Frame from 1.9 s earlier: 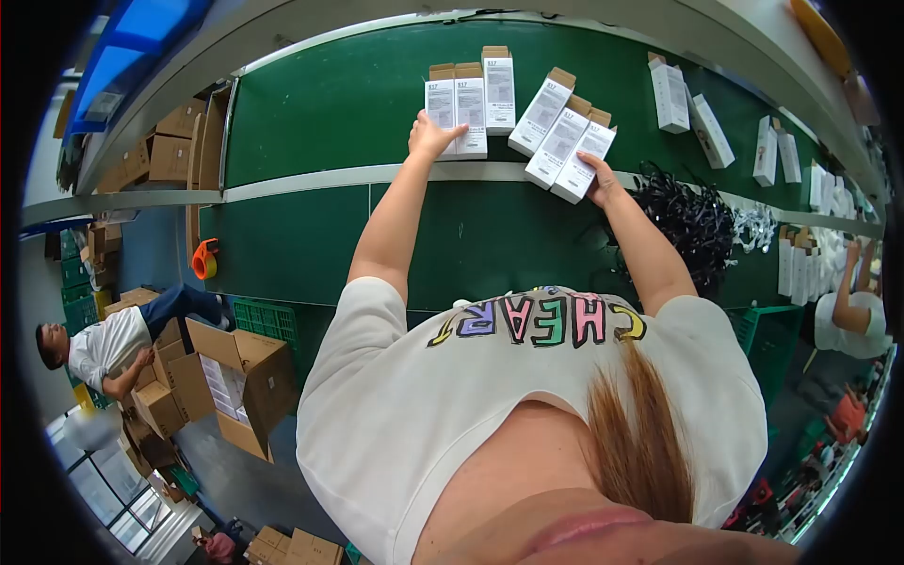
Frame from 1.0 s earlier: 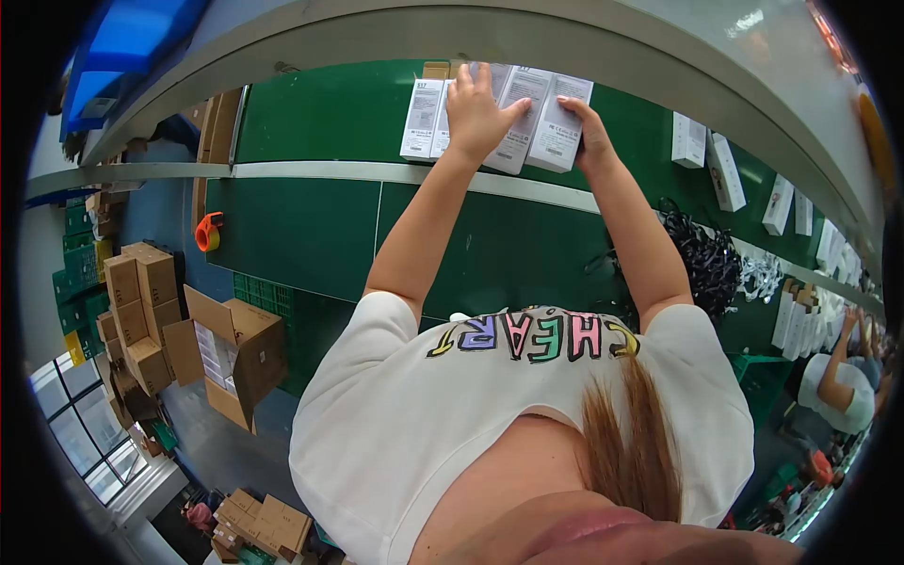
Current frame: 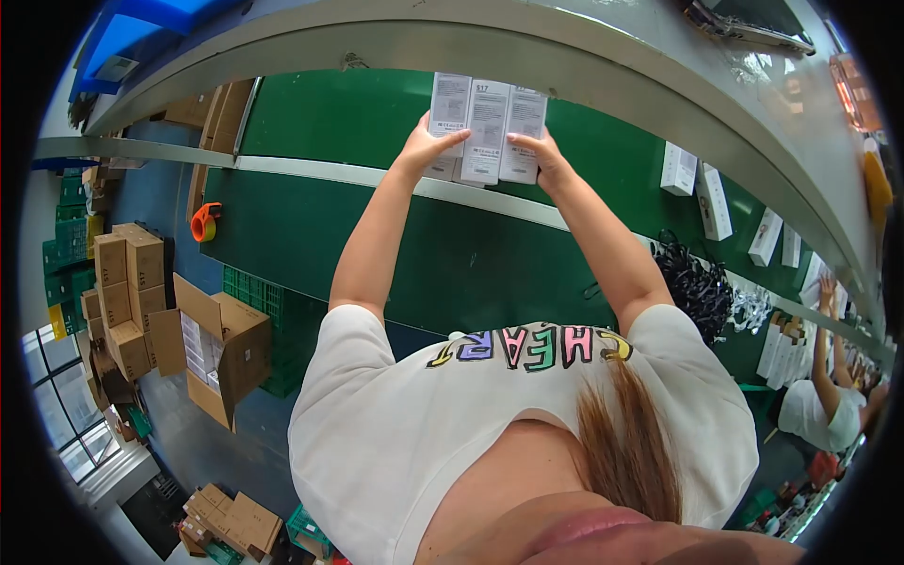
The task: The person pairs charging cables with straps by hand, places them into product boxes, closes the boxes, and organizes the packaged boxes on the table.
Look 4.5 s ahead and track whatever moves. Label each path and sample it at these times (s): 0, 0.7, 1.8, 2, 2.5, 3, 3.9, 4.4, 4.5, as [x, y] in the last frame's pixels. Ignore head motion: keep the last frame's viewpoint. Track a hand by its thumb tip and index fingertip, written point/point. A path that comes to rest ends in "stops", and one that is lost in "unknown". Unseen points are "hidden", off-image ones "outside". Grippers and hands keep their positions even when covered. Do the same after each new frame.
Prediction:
white mini fan box: [449, 110] [489, 278] [479, 286] stops
white mini fan box: [486, 130] [527, 287] [515, 283] stops
white mini fan box: [524, 136] [564, 290] [552, 285] stops
white mini fan box: [441, 168] [493, 249] [472, 240] stops
white mini fan box: [472, 182] [535, 264] [513, 237] stops
white mini fan box: [539, 170] [566, 242] [552, 239] stops
black strap: hidden hidden [804, 373] [784, 424] [724, 389] [656, 383] [653, 378] [653, 358] [654, 354]
coiled white charging cable: hidden hidden hidden hidden hidden [752, 402] [704, 347] [709, 352] [726, 347]
left hand: [471, 136]/[450, 117] [503, 290]/[485, 244] [706, 347]/[719, 336] [755, 360]/[778, 338] [704, 556]/[690, 557] [646, 373]/[672, 349] [665, 363]/[663, 367] [649, 364]/[659, 344] [650, 360]/[659, 335]
right hand: [510, 137]/[514, 118] [555, 302]/[566, 255] [832, 365]/[842, 354] [850, 426]/[852, 419] [718, 345]/[713, 346] [654, 413]/[646, 396] [715, 346]/[717, 340] [714, 359]/[713, 361] [725, 355]/[724, 353]

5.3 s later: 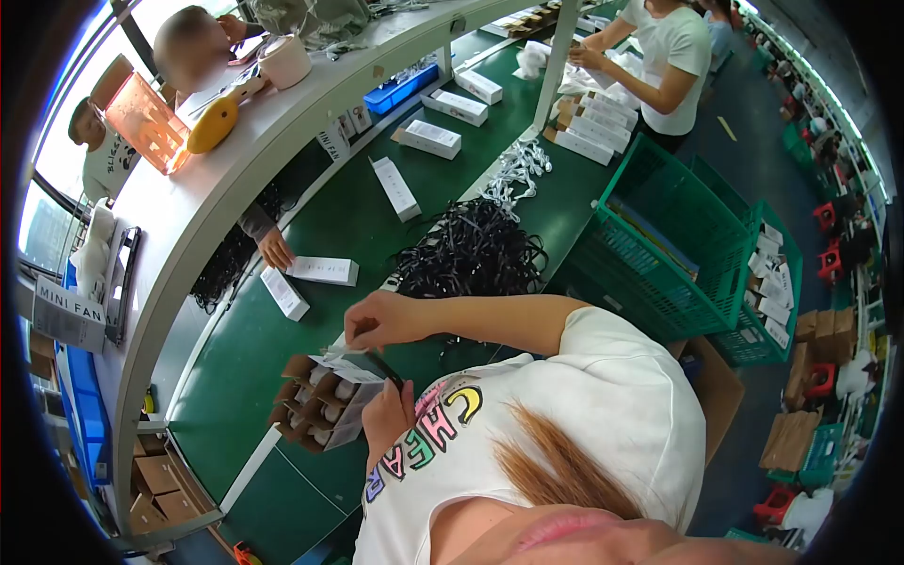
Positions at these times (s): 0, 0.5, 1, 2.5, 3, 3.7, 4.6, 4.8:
white mini fan box: [325, 436] [325, 436] [325, 436] [333, 446] [344, 446] [338, 450] [307, 472] [307, 472]
black strap: [387, 373] [379, 411] [347, 456] hidden hidden hidden hidden hidden
coiled white charging cable: [343, 347] [385, 427] [349, 469] hidden hidden hidden hidden hidden
black strap: hidden hidden hidden hidden hidden hidden [356, 237] [328, 293]
left hand: [392, 387]/[391, 389] [371, 405]/[370, 404] [336, 452]/[351, 449] [322, 455]/[318, 443] [342, 456]/[329, 448] [350, 455]/[311, 452] [284, 337]/[264, 320] [360, 288]/[372, 295]
right hand: [369, 345]/[365, 347] [388, 406]/[385, 410] [341, 455]/[334, 457] [349, 442]/[335, 442] [364, 434]/[338, 431] [376, 409]/[357, 414] [361, 212]/[350, 211] [287, 232]/[271, 228]

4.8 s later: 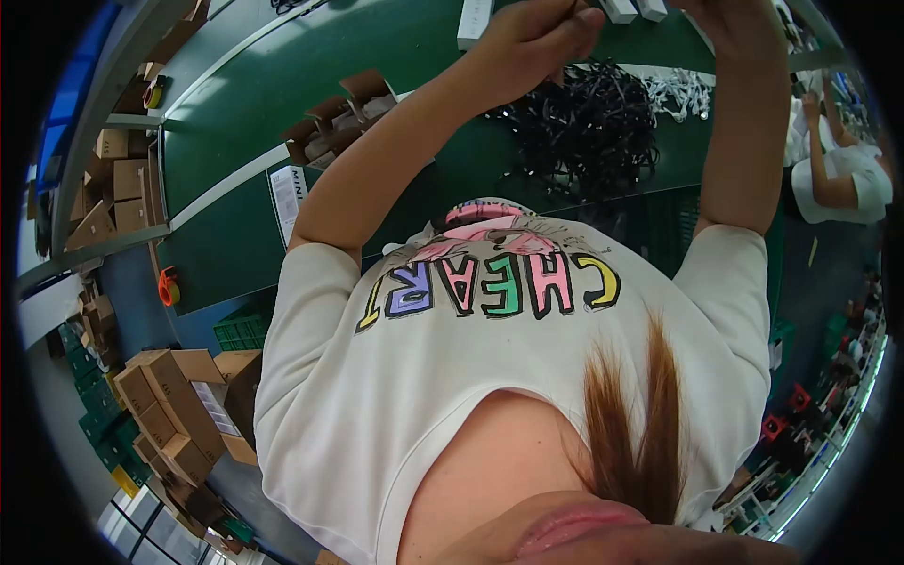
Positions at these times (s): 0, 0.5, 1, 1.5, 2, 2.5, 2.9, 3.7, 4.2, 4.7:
white mini fan box: [379, 152] [379, 152] [379, 152] [379, 152] [379, 152] [379, 152] [354, 177] [356, 177] [355, 195] [357, 204]
black strap: [582, 14] [726, 65] [579, 90] [564, 101] [450, 135] [357, 198] [332, 175] hidden hidden hidden
coiled white charging cable: hidden hidden [690, 94] [662, 92] [440, 146] [351, 207] [329, 179] hidden hidden hidden
left hand: [605, 43]/[602, 61] outside [606, 84]/[593, 92] [560, 106]/[565, 95] [438, 142]/[431, 146] [344, 190]/[374, 194] [324, 159]/[318, 146] [350, 170]/[351, 158] [337, 195]/[338, 180] [361, 219]/[349, 200]
right hand: outside outside [688, 91]/[684, 85] [666, 95]/[662, 86] [439, 120]/[435, 110] [364, 200]/[357, 190] [341, 167]/[333, 160] [371, 178]/[358, 178] [386, 196]/[372, 187] [389, 201]/[367, 187]

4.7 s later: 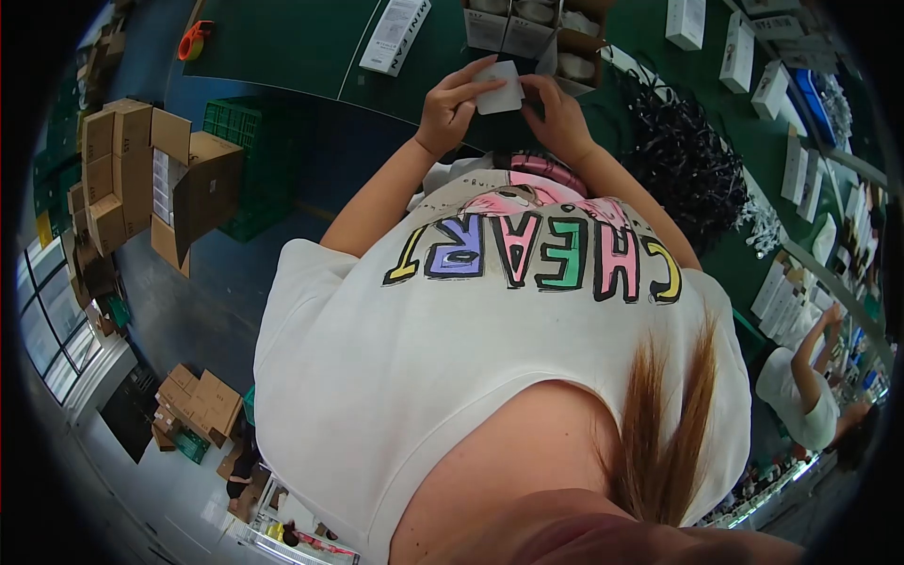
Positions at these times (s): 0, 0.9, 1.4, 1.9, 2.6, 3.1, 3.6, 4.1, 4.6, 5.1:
white mini fan box: [499, 88] [479, 84] [436, 49] [399, 25] stops
black strap: hidden hidden [629, 103] [787, 134] [804, 225] [780, 209] [770, 227] [689, 173] [726, 159] [677, 144]
coiled white charging cable: hidden hidden hidden hidden hidden hidden hidden [754, 239] [739, 198] [678, 130]
left hand: [491, 105]/[499, 79] [489, 106]/[468, 60] [442, 68]/[429, 32] [702, 76]/[704, 4] [853, 276]/[863, 273] unknown
right hand: [525, 109]/[522, 81] [560, 120]/[558, 98] [627, 99]/[626, 98] [812, 164]/[811, 142] [811, 231]/[809, 219] [776, 224]/[779, 205] [793, 261]/[799, 251] [749, 237]/[751, 244] [748, 207]/[753, 183] [681, 192]/[680, 173]

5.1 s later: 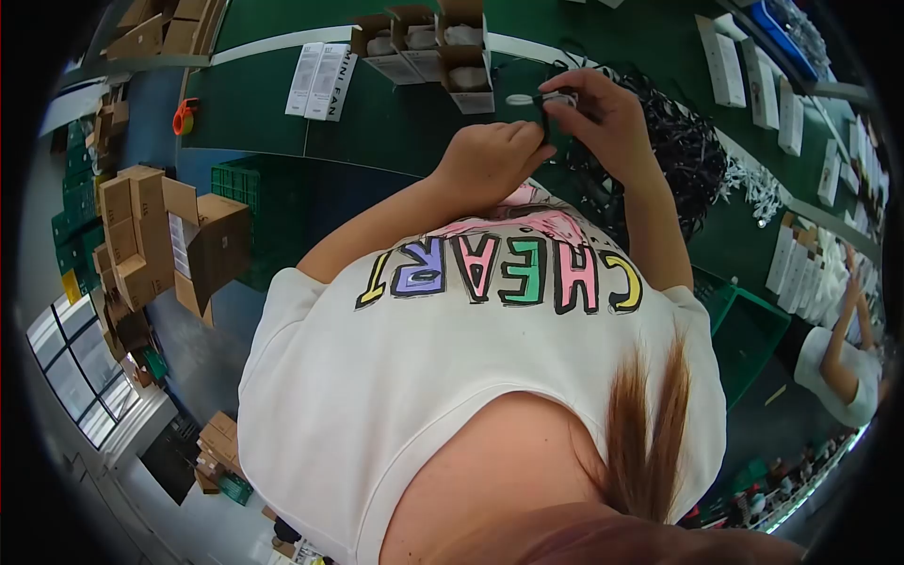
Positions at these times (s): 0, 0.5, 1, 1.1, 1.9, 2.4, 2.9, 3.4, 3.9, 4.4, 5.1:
white mini fan box: [469, 81] [469, 81] [473, 92] [476, 93] [472, 89] [473, 98] [474, 116] [478, 118] [479, 121] [480, 116] [372, 130]
black strap: [542, 116] [459, 99] [450, 74] [449, 73] hidden hidden hidden hidden hidden hidden hidden
coiled white charging cable: [531, 100] [444, 104] [436, 75] [435, 76] hidden hidden hidden hidden hidden hidden hidden
left hand: [528, 125]/[521, 128] [435, 101]/[447, 97] [452, 84]/[464, 67] [451, 85]/[466, 70] [471, 74]/[477, 71] [465, 81]/[471, 80] [466, 104]/[474, 101] [453, 106]/[467, 95] [479, 136]/[482, 111] [484, 146]/[478, 104] [388, 141]/[348, 117]
right hand: [561, 165]/[549, 145] [467, 117]/[461, 96] [465, 77]/[461, 61] [463, 80]/[459, 64] [495, 102]/[479, 91] [494, 125]/[480, 111] [481, 147]/[468, 133] [510, 150]/[504, 128] [505, 145]/[503, 110] [508, 146]/[498, 118] [507, 98]/[509, 84]

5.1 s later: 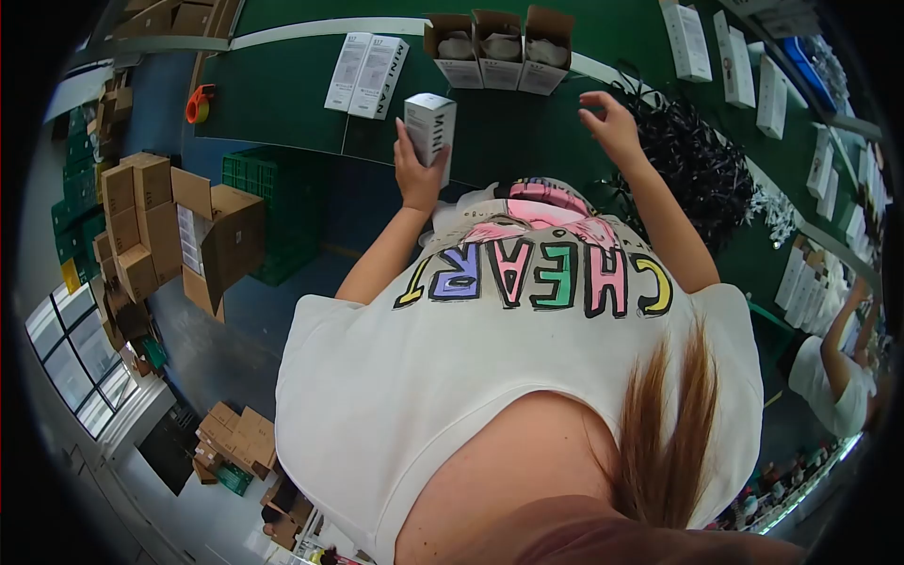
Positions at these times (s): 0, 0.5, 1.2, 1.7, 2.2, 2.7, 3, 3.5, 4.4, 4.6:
white mini fan box: [429, 134] [363, 75] stops
white mini fan box: [453, 52] [453, 52] [453, 52] [453, 52] [453, 52] [453, 52] [453, 52] [453, 52] [467, 62] [460, 71]
black strap: hidden [618, 100] [790, 148] [768, 142] [685, 193] [688, 173] [639, 139] [567, 150] [444, 54] hidden
coiled white charging cable: hidden hidden hidden hidden [750, 226] [750, 250] [644, 166] [571, 156] [445, 47] hidden
left hand: [448, 148]/[405, 119] [426, 58]/[386, 31] [582, 44]/outside [750, 126]/[735, 131] [700, 177]/[689, 185] [675, 177]/[691, 166] [630, 139]/[648, 123] [551, 133]/[538, 134] [452, 39]/[456, 35] [447, 47]/[452, 47]
right hand: [575, 118]/[575, 104] [614, 114]/[616, 114] [816, 139]/[812, 132] [862, 243]/[865, 228] [752, 230]/[754, 226] [752, 253]/[752, 249] [666, 180]/[665, 133] [571, 151]/[560, 137] [459, 58]/[455, 40] [463, 65]/[452, 52]

